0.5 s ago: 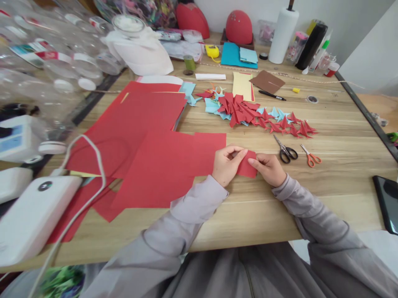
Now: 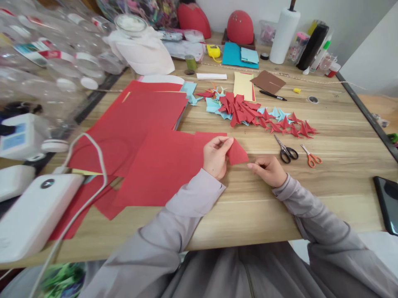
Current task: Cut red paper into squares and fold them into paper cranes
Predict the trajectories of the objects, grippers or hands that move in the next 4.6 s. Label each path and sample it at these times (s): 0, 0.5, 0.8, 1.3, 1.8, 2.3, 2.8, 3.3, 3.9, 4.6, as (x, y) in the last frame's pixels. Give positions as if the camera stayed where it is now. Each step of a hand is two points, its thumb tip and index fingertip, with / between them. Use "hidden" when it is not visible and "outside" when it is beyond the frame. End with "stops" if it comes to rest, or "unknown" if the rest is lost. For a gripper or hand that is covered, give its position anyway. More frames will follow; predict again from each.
small red paper square: (237, 154) (245, 158) (244, 159) (247, 162) (248, 159) (251, 166) (250, 167) stops
left hand: (238, 140)/(234, 142) (242, 143)/(239, 144) (244, 143)/(240, 147) (246, 152)/(249, 148) (242, 154)/(244, 141) (247, 154)/(250, 154) stops
right hand: (246, 164)/(257, 175) (257, 151)/(260, 168) (250, 158)/(255, 168) (251, 158)/(254, 168) (256, 152)/(257, 157) (255, 154)/(254, 154) (253, 158)/(251, 154) (253, 159)/(248, 153) (254, 159)/(249, 157) (253, 156)/(252, 158)

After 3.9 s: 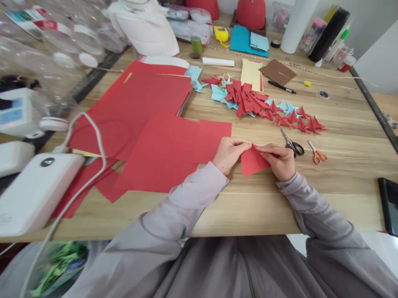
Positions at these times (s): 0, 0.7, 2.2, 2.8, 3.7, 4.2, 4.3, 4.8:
left hand: (253, 145)/(254, 146) (254, 146)/(257, 147) (257, 145)/(256, 147) (259, 146)/(256, 148) (261, 145)/(257, 148) (263, 148)/(257, 149) (262, 147)/(256, 148) (258, 143)/(252, 143)
right hand: (260, 151)/(255, 149) (259, 148)/(257, 151) (255, 151)/(257, 156) (253, 152)/(259, 158) (255, 151)/(259, 158) (254, 153)/(258, 159) (254, 152)/(261, 161) (257, 152)/(269, 163)

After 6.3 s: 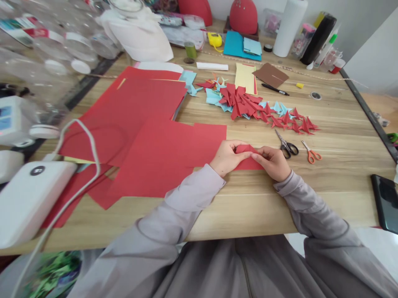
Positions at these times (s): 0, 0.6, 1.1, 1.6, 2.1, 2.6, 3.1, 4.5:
small red paper square: (248, 159) (248, 160) (248, 162) (249, 169) (248, 171) (247, 171) (249, 161) (254, 163)
left hand: (256, 153)/(253, 150) (256, 155)/(255, 137) (256, 151)/(253, 143) (258, 154)/(256, 148) (259, 156)/(257, 149) (258, 155)/(253, 148) (252, 142)/(249, 145) (261, 156)/(255, 150)
right hand: (251, 155)/(254, 160) (251, 155)/(256, 163) (251, 155)/(258, 162) (249, 159)/(260, 167) (250, 160)/(260, 169) (249, 160)/(261, 168) (253, 153)/(257, 162) (253, 155)/(252, 159)

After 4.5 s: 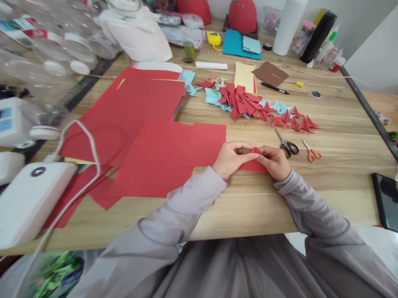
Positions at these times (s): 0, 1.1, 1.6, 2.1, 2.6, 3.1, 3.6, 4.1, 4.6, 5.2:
left hand: (261, 156)/(255, 149) (257, 152)/(254, 149) (256, 151)/(254, 149) (257, 152)/(255, 153) (257, 151)/(254, 152) (257, 150)/(254, 152) (258, 151)/(255, 151) (258, 155)/(254, 156) (260, 158)/(255, 158) (258, 156)/(254, 159)
right hand: (253, 155)/(252, 158) (255, 149)/(258, 157) (252, 153)/(255, 159) (250, 157)/(253, 164) (250, 158)/(251, 163) (250, 156)/(251, 165) (252, 154)/(255, 161) (254, 151)/(257, 160) (255, 150)/(259, 159) (257, 147)/(262, 155)

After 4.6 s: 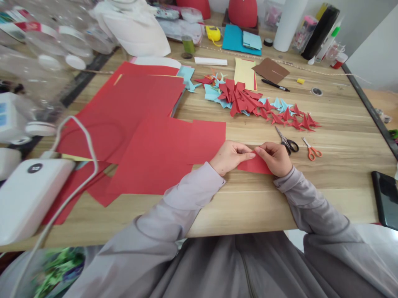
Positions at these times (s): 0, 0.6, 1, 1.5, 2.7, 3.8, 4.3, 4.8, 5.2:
small red paper square: (255, 164) (258, 160) (261, 154) (257, 163) (264, 150) (253, 157) stops
left hand: (260, 156)/(255, 156) (258, 153)/(254, 156) (251, 152)/(245, 158) (256, 153)/(250, 158) (248, 146)/(246, 150) (250, 149)/(248, 144) (250, 147)/(248, 145) stops
right hand: (254, 148)/(259, 157) (257, 144)/(262, 152) (263, 139)/(268, 147) (255, 148)/(262, 156) (265, 143)/(270, 150) (257, 150)/(252, 143) (257, 150)/(253, 147) (257, 151)/(252, 151) (260, 151)/(253, 152)

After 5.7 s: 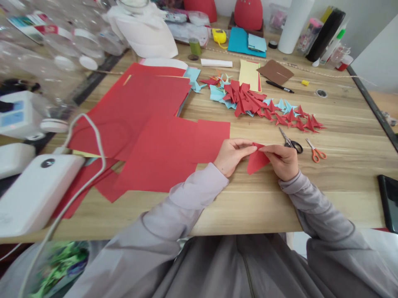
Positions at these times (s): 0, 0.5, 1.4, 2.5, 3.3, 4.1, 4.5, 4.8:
small red paper square: (257, 159) (255, 158) (255, 161) (254, 164) (249, 149) (259, 153) (265, 149) (264, 149)
left hand: (259, 147)/(255, 145) (259, 146)/(257, 144) (260, 145)/(259, 148) (257, 149)/(257, 154) (246, 137)/(245, 139) (257, 145)/(252, 142) stops
right hand: (265, 151)/(257, 151) (264, 150)/(256, 152) (258, 151)/(257, 154) (256, 151)/(258, 158) (270, 141)/(265, 141) (263, 145)/(261, 144) (254, 147)/(256, 144) (254, 146)/(254, 145)

